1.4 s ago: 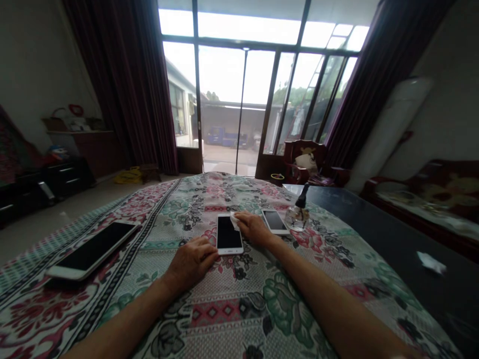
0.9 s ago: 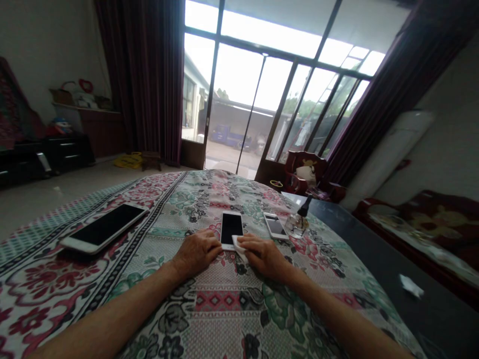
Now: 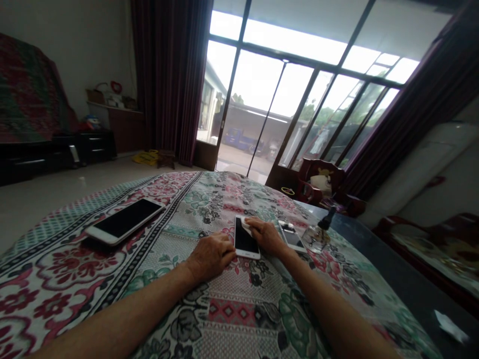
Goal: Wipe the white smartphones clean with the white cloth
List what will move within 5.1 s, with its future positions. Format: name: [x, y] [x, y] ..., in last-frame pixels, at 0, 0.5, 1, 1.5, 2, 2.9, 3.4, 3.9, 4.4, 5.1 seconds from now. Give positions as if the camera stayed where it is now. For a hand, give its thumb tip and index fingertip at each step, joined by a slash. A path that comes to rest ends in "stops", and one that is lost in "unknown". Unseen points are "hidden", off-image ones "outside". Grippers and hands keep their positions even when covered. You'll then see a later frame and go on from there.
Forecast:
white cloth: [246, 223] [243, 252] [244, 254] [246, 231] [241, 239] [251, 230] [239, 238] [247, 228] [240, 223] [241, 243]
left hand: [236, 252]/[234, 257] [236, 252]/[233, 258] [235, 252]/[233, 257] [235, 251]/[233, 257] [221, 242]/[231, 241] [229, 245]/[240, 243] [231, 253]/[241, 256] stops
right hand: [251, 227]/[242, 224] [253, 257]/[238, 254] [252, 257]/[237, 257] [250, 233]/[240, 231] [251, 244]/[237, 242] [256, 234]/[247, 232] [246, 242]/[233, 238] [251, 228]/[240, 228] [244, 223]/[234, 221] [248, 248]/[234, 242]

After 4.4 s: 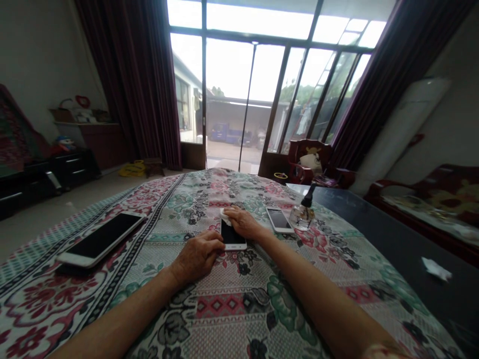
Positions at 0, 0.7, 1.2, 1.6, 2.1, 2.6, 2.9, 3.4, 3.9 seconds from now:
white cloth: [225, 217] [226, 237] [226, 238] [227, 237] [230, 241] [232, 233] [234, 229] [230, 241] [232, 232]
right hand: [230, 217]/[220, 217] [233, 240]/[219, 238] [232, 240]/[219, 239] [233, 240]/[219, 239] [242, 245]/[225, 245] [243, 240]/[228, 235] [243, 235]/[230, 230] [243, 246]/[226, 244] [242, 237]/[228, 233]

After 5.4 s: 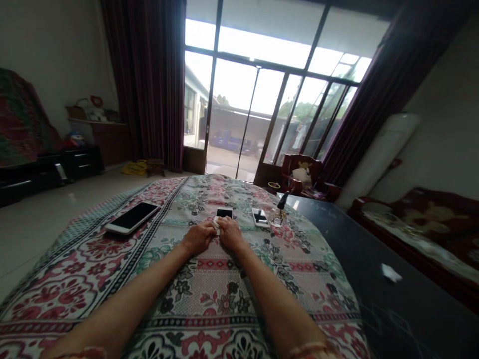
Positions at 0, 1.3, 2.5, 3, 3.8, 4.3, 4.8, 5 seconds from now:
white cloth: [216, 225] [217, 227] [216, 223] [215, 233] [219, 214] [219, 230] [226, 214] [225, 215]
right hand: [221, 227]/[214, 226] [223, 232]/[214, 227] [222, 226]/[212, 221] [222, 236]/[211, 231] [225, 215]/[216, 214] [226, 233]/[214, 230] [231, 215]/[222, 211] [231, 216]/[222, 212]

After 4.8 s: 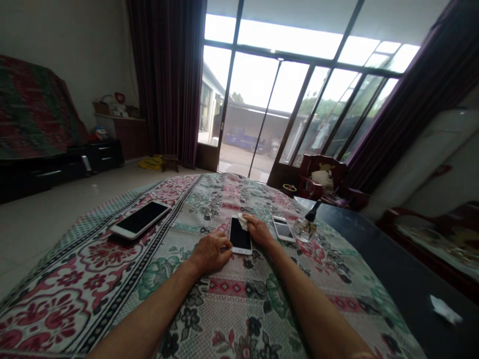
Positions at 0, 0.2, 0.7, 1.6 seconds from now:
white cloth: [242, 221] [242, 223] [242, 240] [234, 220]
right hand: [249, 223]/[238, 218] [249, 224]/[238, 219] [251, 248]/[237, 242] [241, 223]/[230, 220]

